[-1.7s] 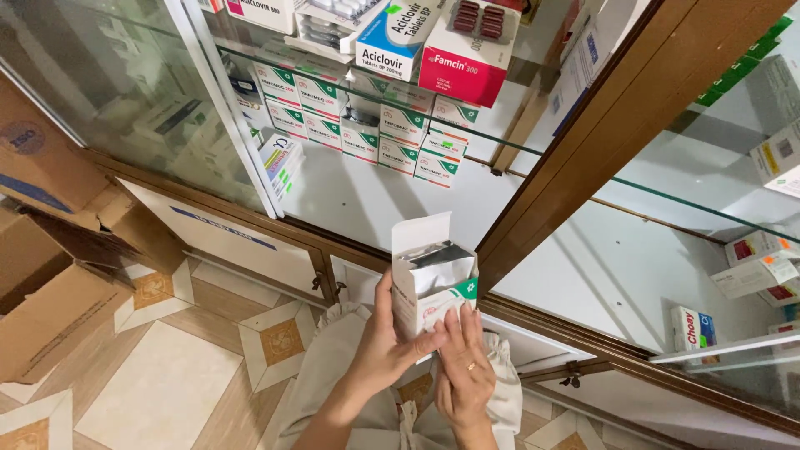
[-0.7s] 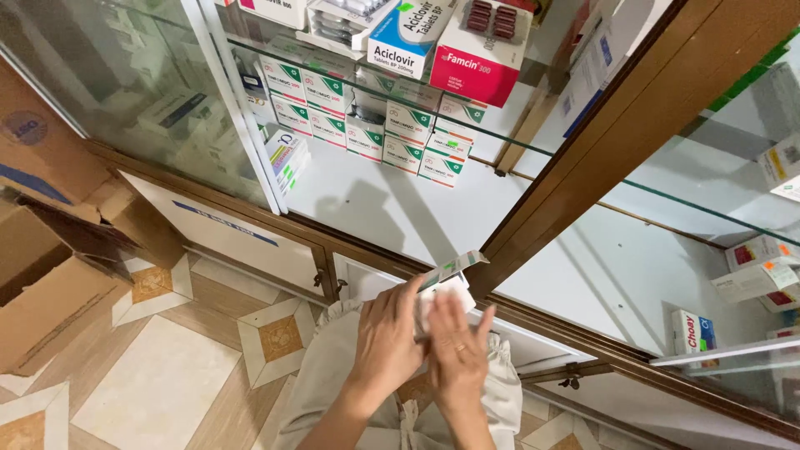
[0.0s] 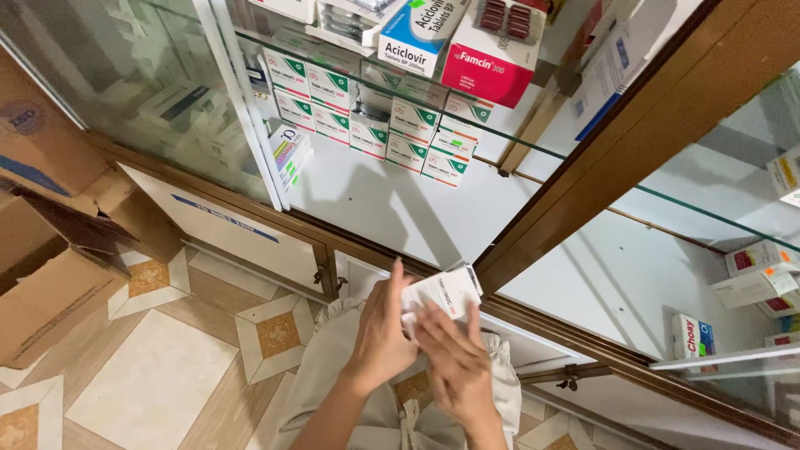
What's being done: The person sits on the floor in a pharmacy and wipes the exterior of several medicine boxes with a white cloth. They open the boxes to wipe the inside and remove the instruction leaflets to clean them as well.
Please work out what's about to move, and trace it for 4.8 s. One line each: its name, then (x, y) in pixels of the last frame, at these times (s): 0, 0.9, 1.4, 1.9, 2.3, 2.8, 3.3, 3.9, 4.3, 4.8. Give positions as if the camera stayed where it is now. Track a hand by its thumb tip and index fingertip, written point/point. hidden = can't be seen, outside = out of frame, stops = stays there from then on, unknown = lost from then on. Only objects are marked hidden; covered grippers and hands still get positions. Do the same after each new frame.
open white and green Tinfomuc medicine box: (441, 297) (452, 310) (432, 295) (435, 297) (427, 302) (410, 296) (399, 317) (391, 323) (411, 311) (426, 289)
white wiping cloth: (428, 320) (550, 341) (432, 332) (434, 328) (457, 320) (519, 371) (438, 320) (426, 312) (443, 333) (472, 331)
left hand: (427, 322)/(394, 264) (435, 330)/(441, 324) (417, 316)/(413, 307) (426, 326)/(413, 317) (429, 331)/(404, 304) (386, 319)/(385, 279) (390, 299)/(441, 299) (387, 301)/(429, 273) (381, 293)/(411, 277) (390, 285)/(420, 275)
right hand: (435, 347)/(416, 332) (559, 355)/(564, 331) (440, 361)/(423, 335) (438, 359)/(421, 337) (462, 344)/(447, 330) (534, 382)/(524, 363) (453, 357)/(446, 337) (400, 376)/(433, 303) (426, 359)/(451, 329) (484, 342)/(485, 315)

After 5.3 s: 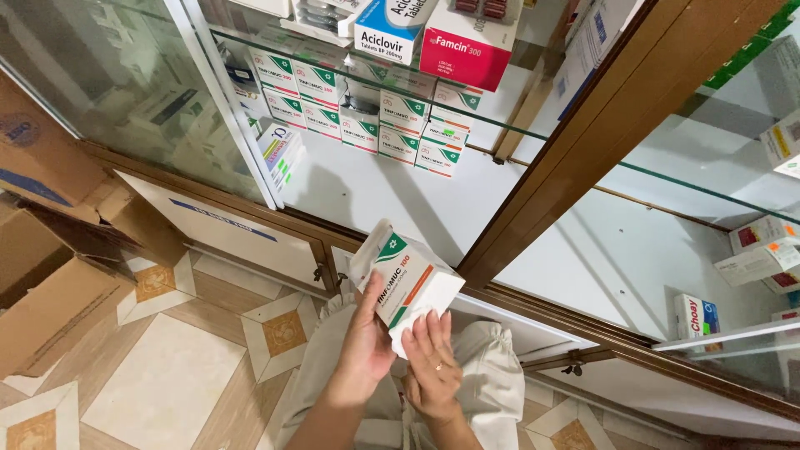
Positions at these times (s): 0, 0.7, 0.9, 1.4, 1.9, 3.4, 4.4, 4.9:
open white and green Tinfomuc medicine box: (408, 281) (394, 273) (396, 273) (425, 280) (409, 248) (443, 136) (443, 123) (378, 209)
white wiping cloth: (412, 331) (401, 327) (407, 321) (426, 324) (496, 285) (491, 251) (488, 257) (459, 271)
left hand: (370, 278)/(398, 273) (369, 278)/(357, 262) (387, 289)/(348, 263) (421, 320)/(380, 264) (411, 263)/(382, 230) (451, 160)/(465, 138) (445, 128)/(453, 108) (383, 241)/(388, 232)
right hand: (421, 353)/(407, 330) (414, 351)/(404, 329) (415, 335)/(403, 317) (434, 333)/(425, 314) (510, 301)/(499, 291) (489, 244)/(507, 248) (498, 255)/(501, 250) (485, 272)/(475, 268)

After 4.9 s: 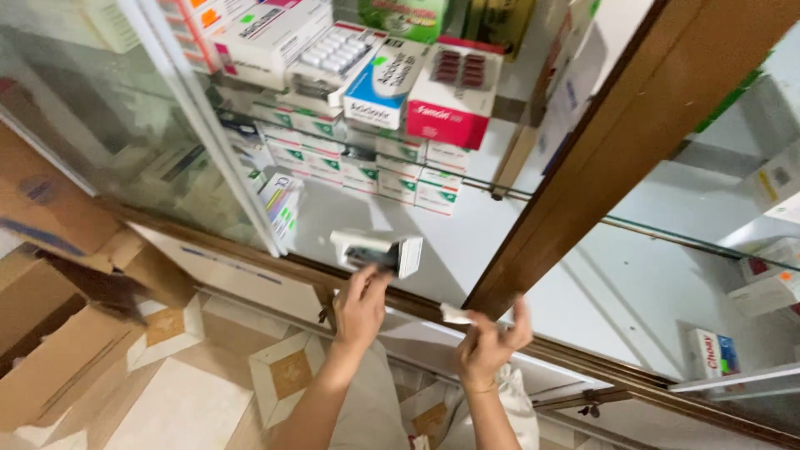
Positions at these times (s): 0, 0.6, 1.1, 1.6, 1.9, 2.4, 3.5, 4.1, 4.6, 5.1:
open white and green Tinfomuc medicine box: (378, 254) (374, 312) (431, 321) (413, 361) (413, 366) (392, 343) (387, 347) (379, 359) (380, 358) (397, 353)
white wiping cloth: (458, 315) (429, 287) stops
left hand: (384, 284)/(387, 276) (372, 357)/(381, 344) (419, 371)/(415, 355) (420, 380)/(362, 344) (417, 379)/(362, 354) (407, 378)/(342, 335) (389, 371)/(346, 343) (387, 380)/(336, 354) (395, 380)/(336, 352) (406, 377)/(353, 343)
right hand: (485, 315)/(474, 311) (442, 303)/(450, 282) (456, 356)/(453, 332) (412, 399)/(428, 377) (428, 384)/(438, 390) (415, 412)/(421, 404) (381, 397)/(387, 390) (370, 409)/(374, 387) (375, 406)/(374, 386) (396, 399)/(397, 393)

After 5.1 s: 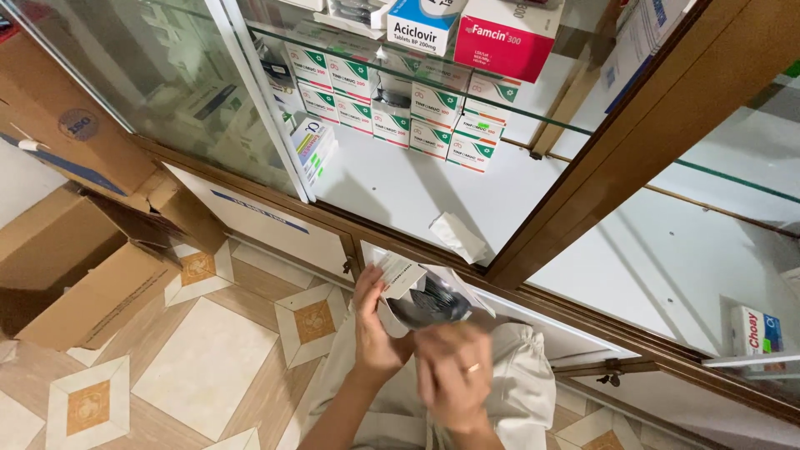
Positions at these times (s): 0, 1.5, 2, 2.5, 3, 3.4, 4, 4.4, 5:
open white and green Tinfomuc medicine box: (422, 295) (453, 297) (456, 297) (440, 292) (427, 279) (423, 213) (415, 182) (403, 184) (403, 184)
white Tinfomuc instruction leaflet: hidden hidden (456, 314) (465, 308) (488, 311) (514, 293) (501, 292) (473, 293) (455, 297)
left hand: (430, 319)/(380, 282) (439, 320)/(453, 295) (431, 330)/(449, 289) (430, 329)/(415, 269) (432, 310)/(393, 260) (438, 244)/(386, 209) (438, 211)/(380, 182) (457, 288)/(454, 258) (436, 297)/(455, 270)
right hand: (421, 336)/(423, 329) (428, 338)/(431, 333) (469, 322)/(461, 318) (489, 315)/(493, 307) (517, 316)/(521, 305) (546, 312)/(551, 307) (531, 308)/(531, 302) (505, 307)/(511, 303) (456, 326)/(462, 313)

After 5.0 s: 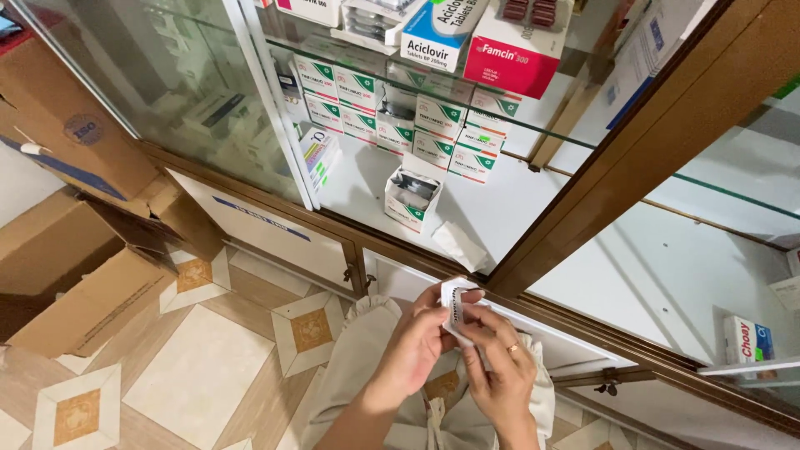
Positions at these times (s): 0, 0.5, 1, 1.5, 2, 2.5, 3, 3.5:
white Tinfomuc instruction leaflet: (458, 309) (447, 319) (444, 313) (440, 304) (426, 304) (428, 310) (431, 311) (448, 306)
left hand: (439, 308)/(458, 281) (422, 307)/(442, 262) (419, 317)/(431, 261) (406, 281)/(450, 256) (388, 287)/(437, 254) (389, 292)/(437, 259) (391, 295)/(445, 261) (407, 285)/(462, 255)
right hand: (459, 337)/(465, 325) (463, 352)/(471, 338) (465, 334)/(471, 316) (459, 334)/(476, 316) (445, 334)/(464, 317) (442, 340)/(462, 320) (483, 337)/(483, 326) (506, 327)/(500, 318)

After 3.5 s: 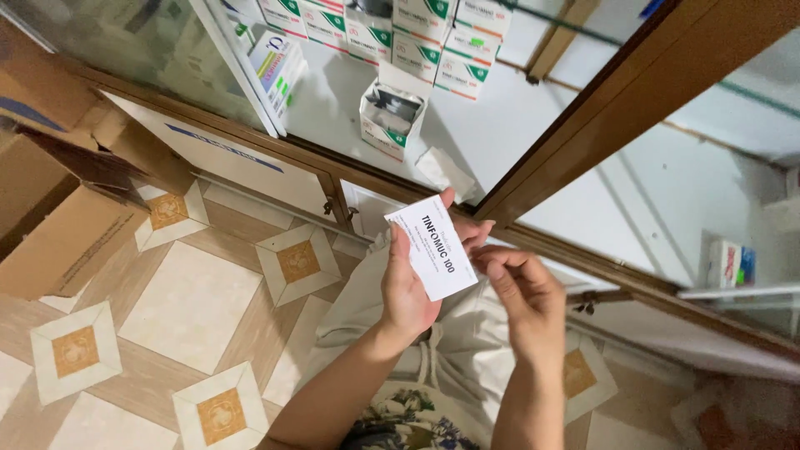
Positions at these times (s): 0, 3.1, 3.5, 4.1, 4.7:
white Tinfomuc instruction leaflet: (432, 247) hidden (387, 213) (446, 213) (446, 215)

